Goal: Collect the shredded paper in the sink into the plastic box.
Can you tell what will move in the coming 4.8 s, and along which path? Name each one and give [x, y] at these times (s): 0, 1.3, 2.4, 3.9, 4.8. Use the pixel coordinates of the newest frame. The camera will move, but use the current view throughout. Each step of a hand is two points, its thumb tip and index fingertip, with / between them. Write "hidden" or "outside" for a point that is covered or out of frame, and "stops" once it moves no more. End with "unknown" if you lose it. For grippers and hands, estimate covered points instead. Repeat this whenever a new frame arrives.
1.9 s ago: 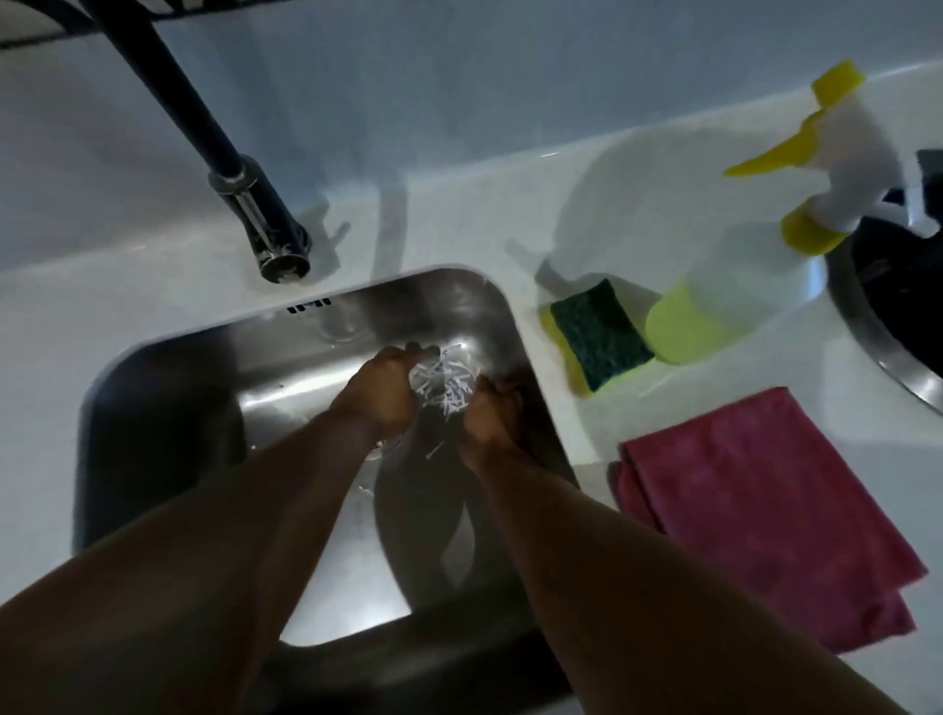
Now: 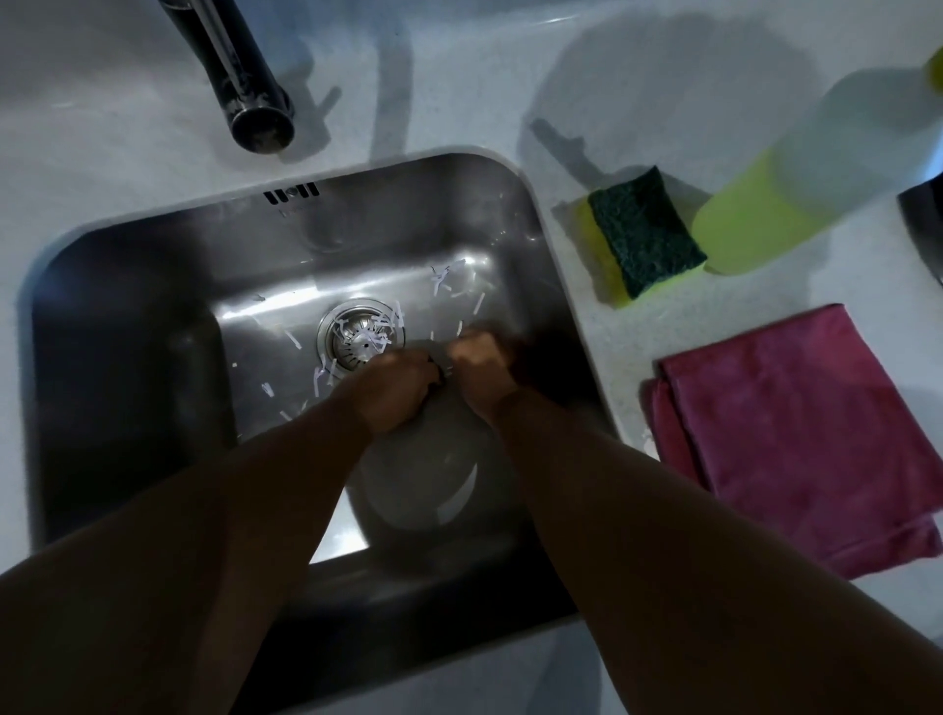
large clump of shredded paper: [445, 370] [252, 629] outside hidden hidden
left hand: [422, 389]/[430, 387] [179, 692]/[180, 676] outside outside outside
right hand: [464, 374]/[465, 396] [266, 599]/[247, 597] outside outside [268, 683]/[272, 711]

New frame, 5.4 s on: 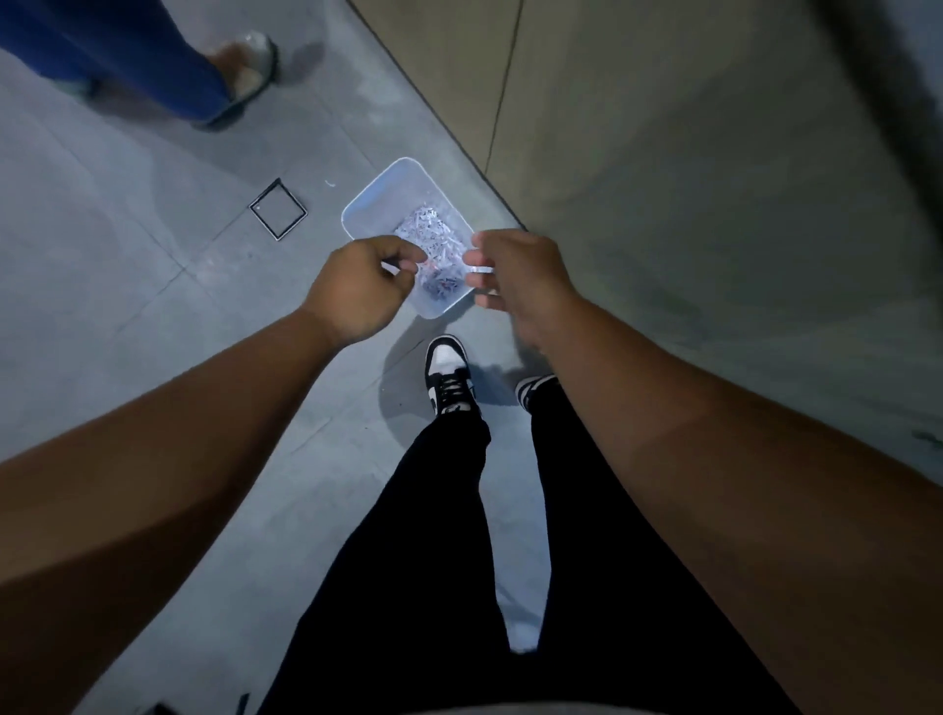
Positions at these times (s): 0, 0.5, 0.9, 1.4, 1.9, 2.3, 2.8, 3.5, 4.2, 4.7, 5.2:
left hand: [405, 268]/[421, 263] outside outside outside outside outside outside outside outside outside outside
right hand: [480, 247]/[470, 246] outside outside outside outside outside outside outside outside outside outside

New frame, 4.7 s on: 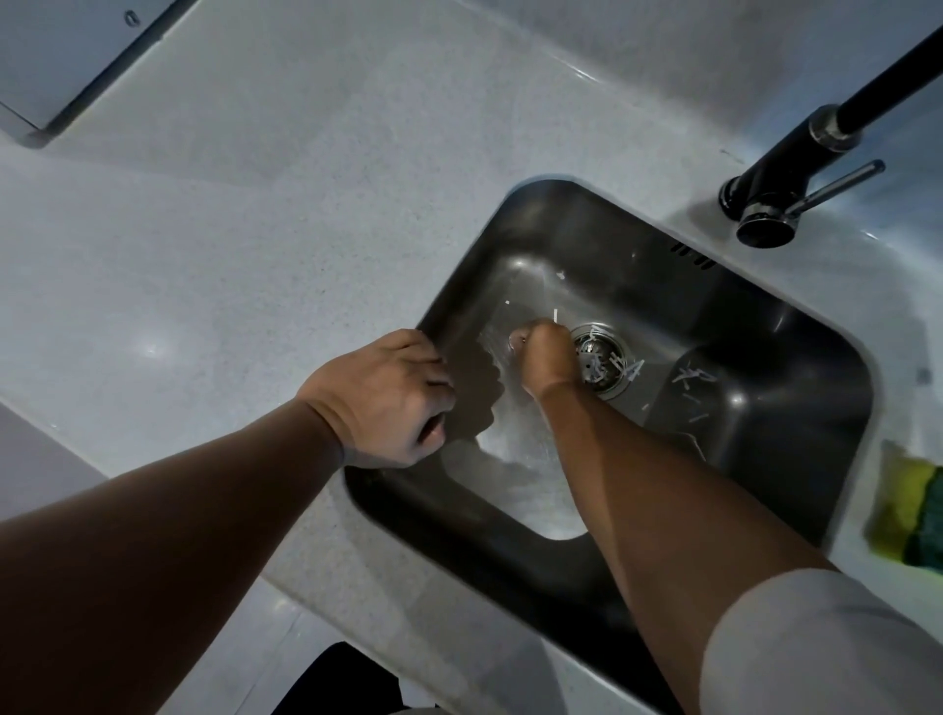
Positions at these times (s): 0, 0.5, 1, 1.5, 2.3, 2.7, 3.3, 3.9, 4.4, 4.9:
small bunch of white paper shreds: [517, 342] [507, 304] [566, 333] [547, 325] hidden hidden hidden [683, 413] [690, 406] [729, 385]
left hand: [448, 423]/[438, 411] [445, 421]/[437, 409] [446, 421]/[438, 404] [447, 420]/[439, 403] [446, 417]/[437, 402] [445, 418]/[439, 402] [448, 422]/[442, 406] [476, 408]/[470, 403] [547, 288]/[543, 288] [552, 273]/[549, 277]
right hand: [530, 343]/[520, 350] [513, 299]/[511, 301] [566, 328]/[554, 321] [557, 325]/[552, 327] [526, 307]/[518, 307] unknown

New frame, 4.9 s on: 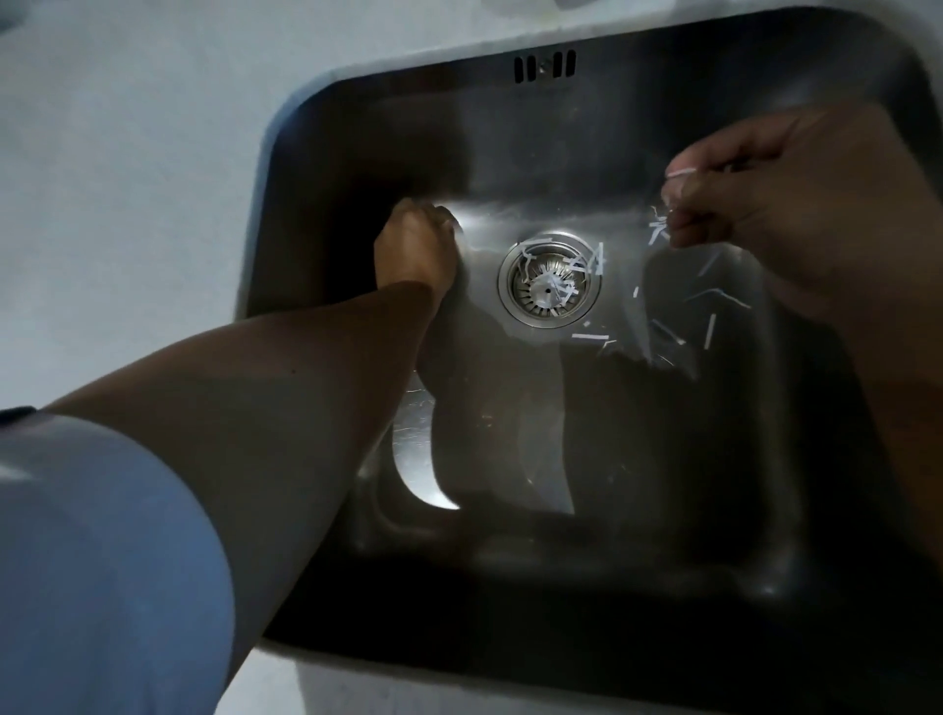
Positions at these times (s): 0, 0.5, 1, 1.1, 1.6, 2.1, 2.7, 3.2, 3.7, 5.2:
small bunch of white paper shreds: [678, 175] [762, 122] [756, 122] [759, 118] [747, 130] [736, 135] [649, 239] [600, 328] [566, 389] [610, 398]
small bunch of white paper shreds: [659, 226] [659, 226] hidden hidden hidden hidden [590, 391] [511, 294] [503, 305] [508, 329]
left hand: [436, 217]/[439, 224] [471, 256]/[465, 252] [677, 236]/[678, 226] [689, 263]/[698, 227] [642, 377]/[653, 375] [595, 253]/[613, 253] [566, 379]/[591, 390] [493, 304]/[501, 296] [491, 301]/[502, 299] [487, 334]/[509, 318]
right hand: [662, 185]/[671, 177] [738, 128]/[766, 122] [762, 118]/[766, 121] [758, 118]/[766, 119] [749, 131]/[749, 132] [745, 140]/[740, 133] [646, 233]/[666, 252] [615, 233]/[609, 236] [578, 407]/[585, 390] [613, 372]/[601, 381]

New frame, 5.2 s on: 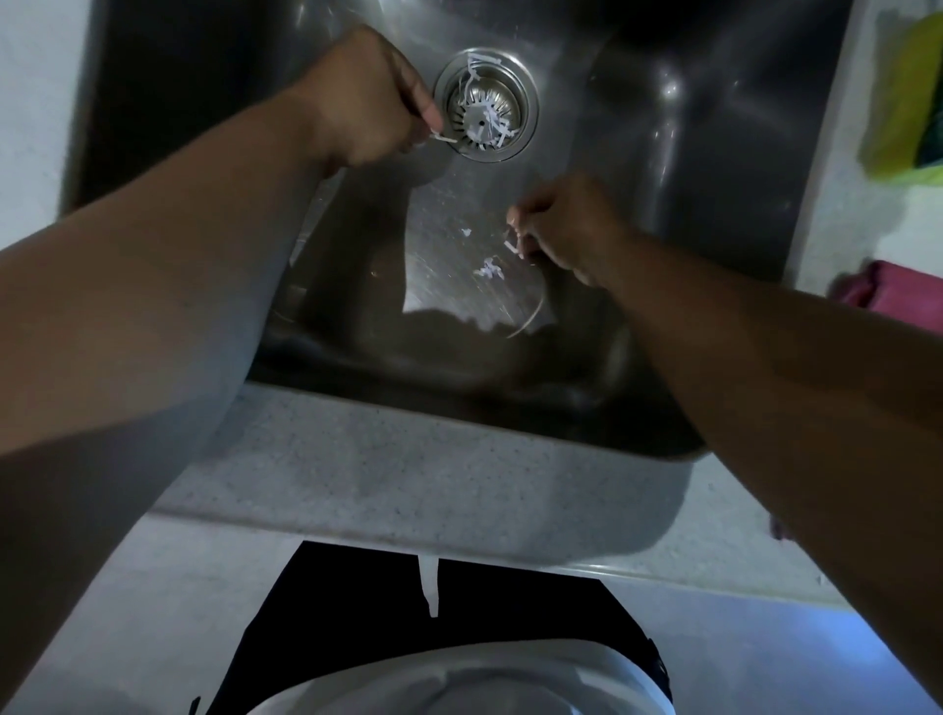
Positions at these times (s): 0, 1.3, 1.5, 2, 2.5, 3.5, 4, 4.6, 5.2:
small bunch of white paper shreds: [514, 242] [510, 244] [491, 258] [542, 239] [472, 268] [490, 264] [580, 198] [518, 231] [466, 211]
small bunch of white paper shreds: [439, 139] [442, 156] [444, 159] [442, 160] [442, 164] [438, 174] [451, 165] [452, 152] [289, 180]
left hand: [418, 134]/[445, 122] [427, 151]/[445, 146] [426, 152]/[445, 148] [425, 158]/[448, 150] [426, 156]/[449, 152] [422, 168]/[442, 163] [430, 167]/[454, 158] [430, 158]/[449, 147] [275, 177]/[276, 149]
right hand: [524, 217]/[512, 223] [524, 263]/[524, 239] [518, 271]/[499, 260] [548, 230]/[541, 234] [496, 276]/[473, 268] [514, 262]/[496, 259] [583, 207]/[586, 198] [536, 232]/[530, 234] [461, 201]/[464, 190]

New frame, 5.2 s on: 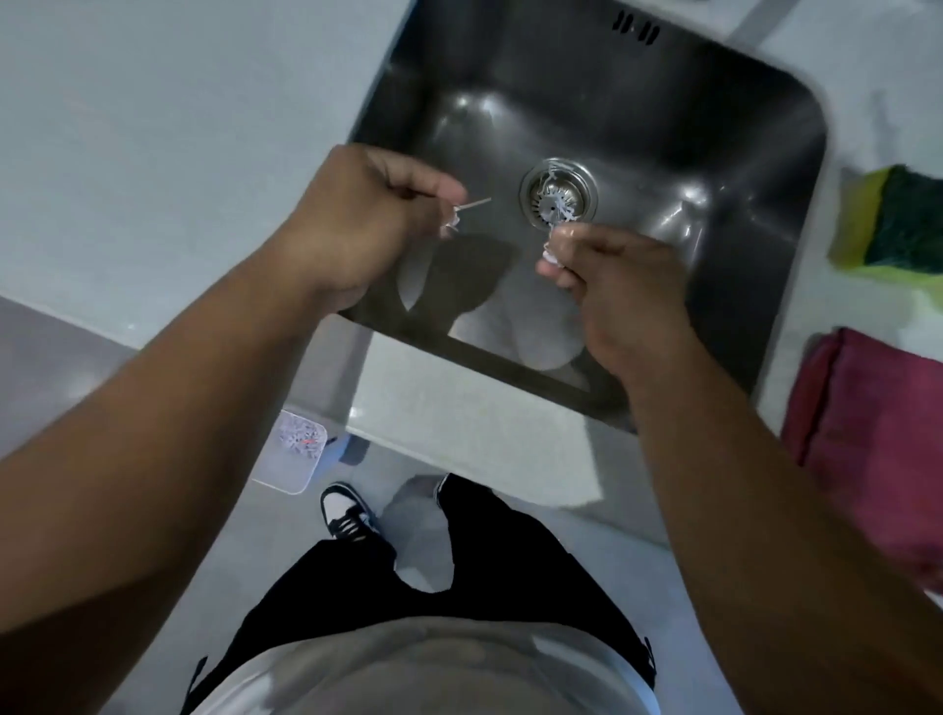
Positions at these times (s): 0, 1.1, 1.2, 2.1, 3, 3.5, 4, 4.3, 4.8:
small bunch of white paper shreds: [554, 251] [262, 458] [272, 452] [274, 450] [267, 449] [259, 446] [273, 436] [269, 439] hidden
small bunch of white paper shreds: [458, 215] [225, 473] [231, 467] [247, 455] [252, 455] [252, 460] [240, 463] [241, 454] [237, 454]
left hand: [449, 213]/[458, 198] [221, 500]/[223, 477] [231, 489]/[232, 468] [238, 459]/[248, 442] [259, 453]/[260, 452] [248, 449]/[255, 448] [229, 460]/[252, 445] [227, 449]/[252, 442] [226, 452]/[247, 443]
right hand: [551, 245]/[556, 237] [262, 454]/[257, 452] [275, 452]/[271, 443] [271, 448]/[278, 444] [268, 451]/[271, 451] [255, 442]/[265, 450] [289, 442]/[277, 435] [275, 446]/[267, 443] [273, 440]/[271, 447]

